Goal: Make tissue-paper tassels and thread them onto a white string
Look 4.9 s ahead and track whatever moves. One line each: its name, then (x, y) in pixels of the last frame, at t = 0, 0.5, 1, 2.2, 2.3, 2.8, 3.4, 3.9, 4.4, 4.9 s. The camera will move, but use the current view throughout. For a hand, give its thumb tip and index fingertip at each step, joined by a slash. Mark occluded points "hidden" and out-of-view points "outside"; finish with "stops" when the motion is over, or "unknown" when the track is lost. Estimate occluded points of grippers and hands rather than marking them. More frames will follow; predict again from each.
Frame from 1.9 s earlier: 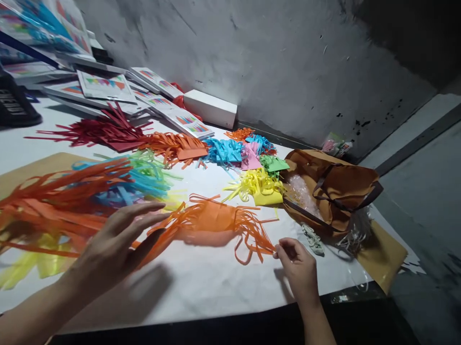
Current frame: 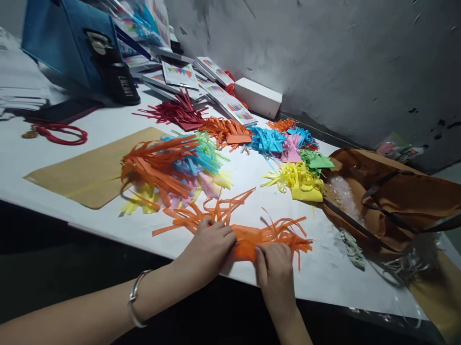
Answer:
orange tissue-paper tassel: (246, 241) (243, 236) (243, 238) (241, 249) (242, 247) (240, 245) (243, 254) (242, 252) (239, 252) (246, 257)
left hand: (233, 241)/(230, 251) (233, 229)/(229, 237) (236, 246)/(238, 251) (228, 240)/(224, 248) (228, 237)/(224, 243) (237, 243)/(234, 238) (234, 245)/(229, 251) (236, 243)/(234, 249) (238, 248)/(234, 253) (238, 244)/(235, 251)
right hand: (261, 250)/(255, 253) (254, 244)/(248, 234) (246, 256)/(244, 240) (261, 251)/(258, 255) (260, 246)/(260, 253) (249, 254)/(244, 255) (262, 262)/(256, 263) (248, 258)/(242, 256) (249, 256)/(242, 259) (262, 258)/(256, 261)

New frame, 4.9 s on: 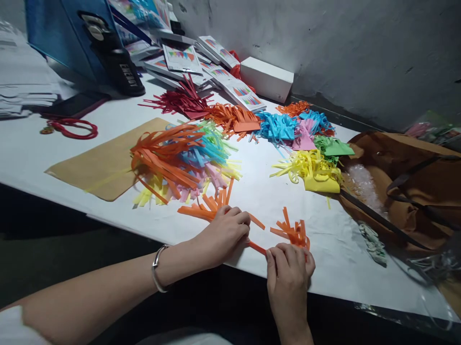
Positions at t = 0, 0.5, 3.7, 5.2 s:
orange tissue-paper tassel: (256, 248) (258, 248) hidden outside
left hand: (248, 235)/(245, 242) (255, 244)/(248, 249) (393, 216)/(378, 216) (290, 309)/(295, 322)
right hand: (273, 251)/(267, 253) (266, 255)/(257, 248) unknown

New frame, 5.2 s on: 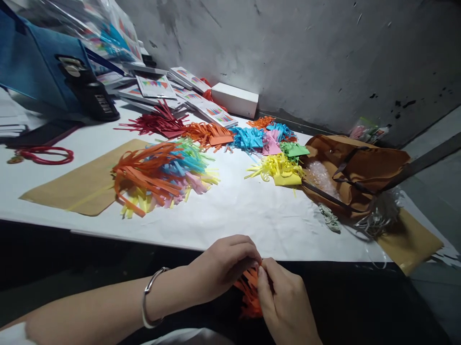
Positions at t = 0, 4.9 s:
orange tissue-paper tassel: (250, 290) (135, 167)
right hand: (264, 268)/(258, 285) (182, 125)/(186, 123)

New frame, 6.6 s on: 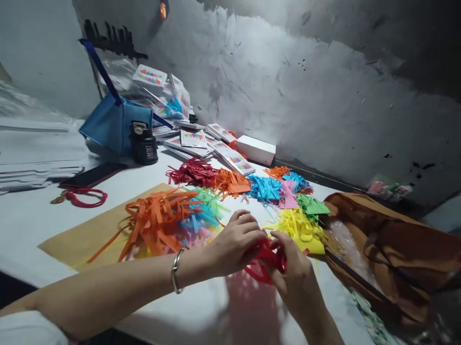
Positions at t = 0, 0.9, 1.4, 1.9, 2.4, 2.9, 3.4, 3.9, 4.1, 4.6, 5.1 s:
red tissue-paper tassel: (265, 257) outside (264, 316) (266, 320) (262, 328) (262, 331) (258, 321) (257, 325) (259, 330) (256, 313) (258, 321)
red fringed tissue sheet: hidden outside (273, 327) (270, 325) (266, 330) outside stops
left hand: (264, 249)/(269, 245) outside unknown
right hand: (268, 253)/(267, 236) outside outside outside outside (286, 338)/outside (270, 332)/(266, 325) (271, 339)/(260, 327) outside/(271, 336) (275, 320)/(270, 316) (270, 333)/(260, 329)

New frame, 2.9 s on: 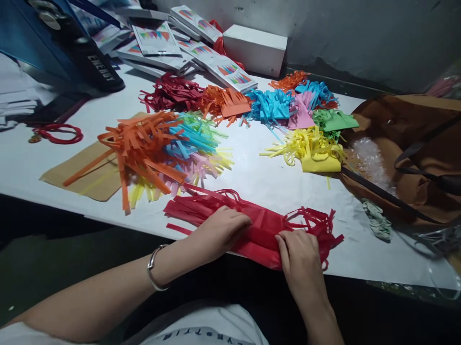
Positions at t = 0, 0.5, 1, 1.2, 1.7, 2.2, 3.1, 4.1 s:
red tissue-paper tassel: (261, 231) (257, 225) (256, 227) (258, 230) (256, 219) (257, 225) (256, 227) (267, 226)
left hand: (244, 225)/(248, 230) (245, 210)/(244, 212) (249, 225)/(250, 231) (245, 223)/(246, 227) (251, 210)/(242, 210) (253, 223)/(248, 227) (252, 223)/(248, 227) (258, 224)/(251, 228)
right hand: (282, 235)/(278, 240) (267, 232)/(264, 227) (268, 236)/(258, 228) (278, 241)/(269, 233) (273, 224)/(268, 222) (268, 232)/(259, 230) (262, 227)/(257, 229) (274, 228)/(270, 228)

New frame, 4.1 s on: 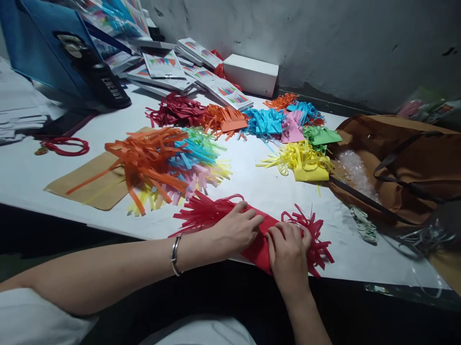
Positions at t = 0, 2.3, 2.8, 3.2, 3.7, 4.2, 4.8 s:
red tissue-paper tassel: (264, 231) hidden hidden hidden (323, 278) (289, 318) (281, 331)
left hand: (255, 229)/(249, 233) (353, 192)/(345, 195) (341, 167)/(340, 162) (360, 164)/(355, 160) (341, 250)/(324, 244) (275, 273)/(283, 276) (281, 296)/(285, 301)

